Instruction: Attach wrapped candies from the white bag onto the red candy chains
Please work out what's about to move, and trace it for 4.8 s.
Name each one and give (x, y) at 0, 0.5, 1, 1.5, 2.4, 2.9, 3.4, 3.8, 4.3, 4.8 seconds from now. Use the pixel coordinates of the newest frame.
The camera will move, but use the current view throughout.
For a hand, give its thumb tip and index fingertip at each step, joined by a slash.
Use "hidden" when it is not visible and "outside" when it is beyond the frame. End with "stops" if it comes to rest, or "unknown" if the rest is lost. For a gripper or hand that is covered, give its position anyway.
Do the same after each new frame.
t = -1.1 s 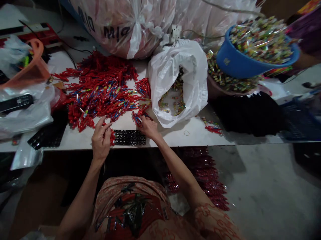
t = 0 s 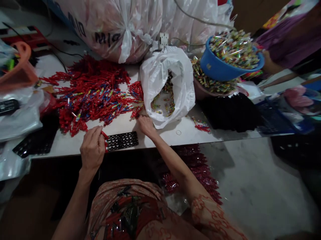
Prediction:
bunch of red candy chains: (106, 143) (105, 140) (104, 138) (105, 139) (108, 140) (106, 141) (106, 141) (106, 140) (106, 139) (105, 136)
red candy chain: (135, 114) (121, 122) (117, 133) hidden hidden hidden hidden hidden hidden hidden
red candy chain: hidden hidden hidden hidden hidden (130, 103) (117, 125) (116, 122) (107, 127) hidden
left hand: (101, 135)/(104, 124) (100, 133)/(103, 121) (100, 133)/(103, 121) (107, 134)/(103, 120) (104, 133)/(104, 120) (103, 133)/(106, 125) (102, 132)/(105, 127) (102, 132)/(105, 126) (102, 132)/(105, 121) (105, 131)/(103, 117)
right hand: (138, 121)/(136, 119) (133, 121)/(129, 121) (110, 144)/(112, 145) (127, 120)/(125, 117) (109, 135)/(107, 130) (132, 109)/(128, 108) (117, 132)/(119, 126) (110, 129)/(112, 126) (108, 133)/(106, 132) (120, 108)/(117, 108)

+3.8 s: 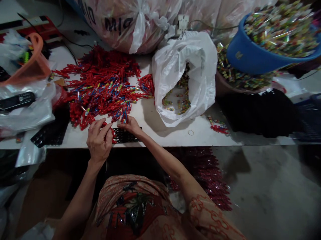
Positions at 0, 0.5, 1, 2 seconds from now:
red candy chain: (124, 119) (114, 123) hidden hidden
left hand: (109, 130)/(113, 123) (110, 129)/(112, 118) (113, 128)/(111, 114) (109, 127)/(111, 116)
right hand: (118, 126)/(120, 122) (116, 129)/(114, 128) (129, 104)/(125, 104) (127, 121)/(125, 120)

